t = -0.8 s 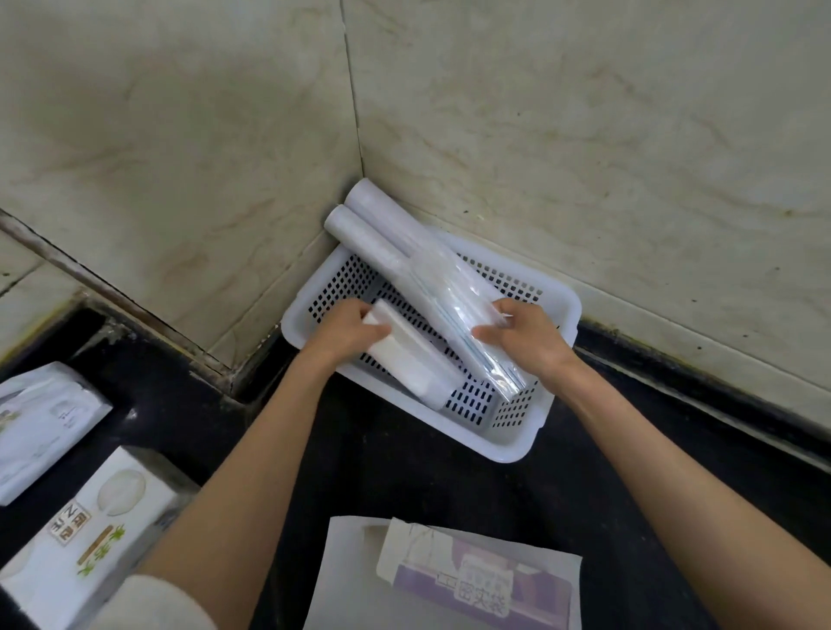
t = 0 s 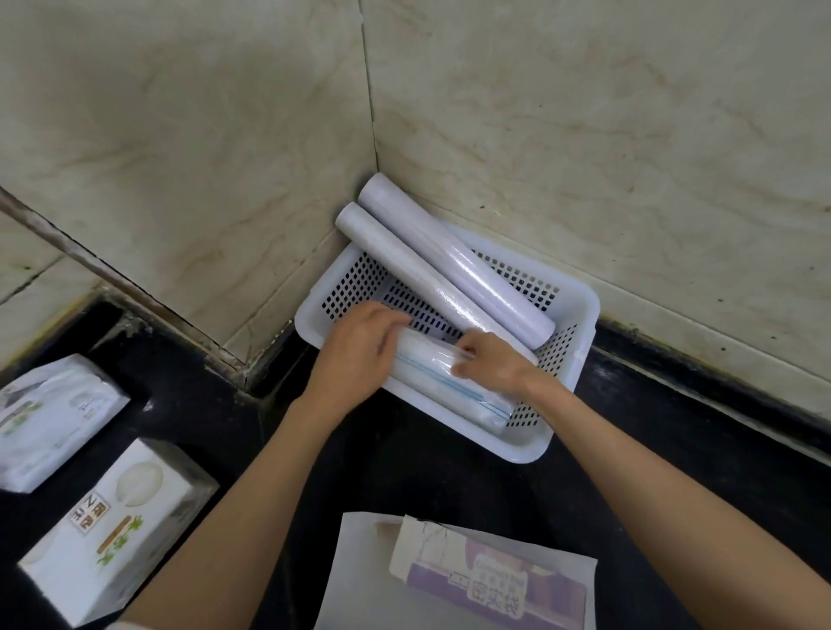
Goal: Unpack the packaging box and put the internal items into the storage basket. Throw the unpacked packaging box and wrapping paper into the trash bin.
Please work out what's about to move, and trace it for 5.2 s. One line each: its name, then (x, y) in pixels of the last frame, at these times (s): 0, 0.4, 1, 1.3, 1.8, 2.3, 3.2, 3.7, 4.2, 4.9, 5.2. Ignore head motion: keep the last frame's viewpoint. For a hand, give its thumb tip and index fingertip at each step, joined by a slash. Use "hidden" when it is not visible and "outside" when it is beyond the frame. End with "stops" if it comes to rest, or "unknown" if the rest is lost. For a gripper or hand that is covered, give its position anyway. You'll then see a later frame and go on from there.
clear zip bags bundle: (448, 374) (444, 375) (444, 358) stops
boxy white tissue pack: (117, 526) (117, 526) (117, 526) (121, 527) (119, 492) (91, 421) (72, 408) (40, 434) stops
crumpled opened white tissue pack: (55, 418) (55, 418) (55, 418) (55, 418) (52, 411) outside outside outside outside stops
purple and white zip bag box: (491, 577) (491, 577) (491, 577) (491, 577) (491, 577) (491, 577) (491, 577) (491, 577) (491, 577) (455, 529) (462, 563)
printed white wrapping paper: (422, 600) (422, 600) (422, 600) (422, 600) (422, 600) (422, 600) (422, 600) (422, 600) (422, 600) (454, 545) (427, 561)
left hand: (396, 325)/(407, 313) (420, 362)/(425, 346) (209, 548)/(222, 503) (30, 543)/(30, 497) outside/(4, 425) outside outside outside (377, 629)/(369, 538) (400, 595)/(307, 531) (436, 626)/(430, 568)
right hand: (458, 367)/(457, 363) (464, 365)/(459, 373) (275, 496)/(264, 447) (135, 567)/(103, 507) (126, 522)/(75, 477) (112, 433)/(123, 367) (85, 389)/(109, 367) (128, 420)/(151, 374) (400, 557)/(404, 492) (472, 621)/(486, 533) outside/(454, 604)

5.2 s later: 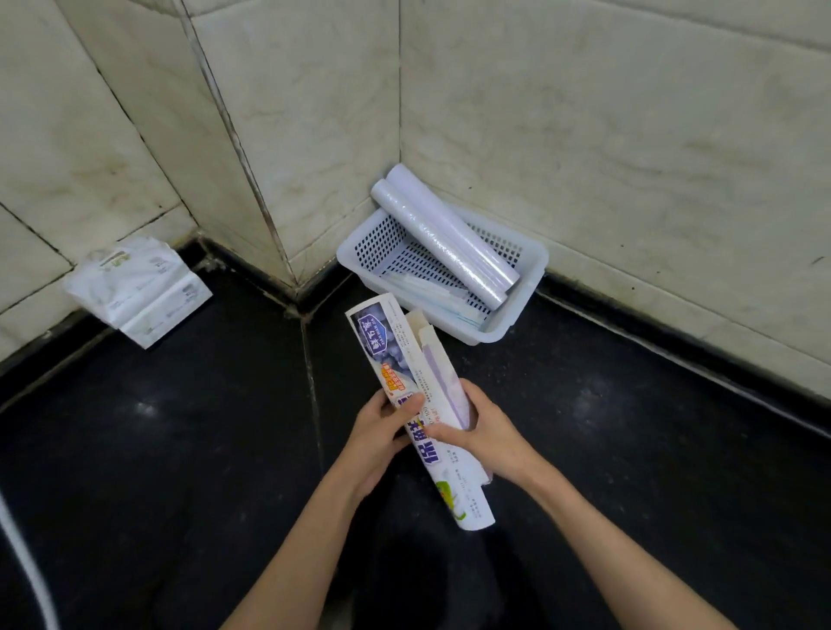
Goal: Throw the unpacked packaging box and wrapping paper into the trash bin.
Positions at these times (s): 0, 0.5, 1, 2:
purple and white zip bag box: (441, 377) (621, 480) outside hidden
printed white wrapping paper: (418, 413) (535, 451) outside hidden
left hand: (423, 400)/(421, 386) (587, 477)/(596, 461) outside unknown
right hand: (424, 428)/(435, 385) (614, 518)/(637, 487) unknown

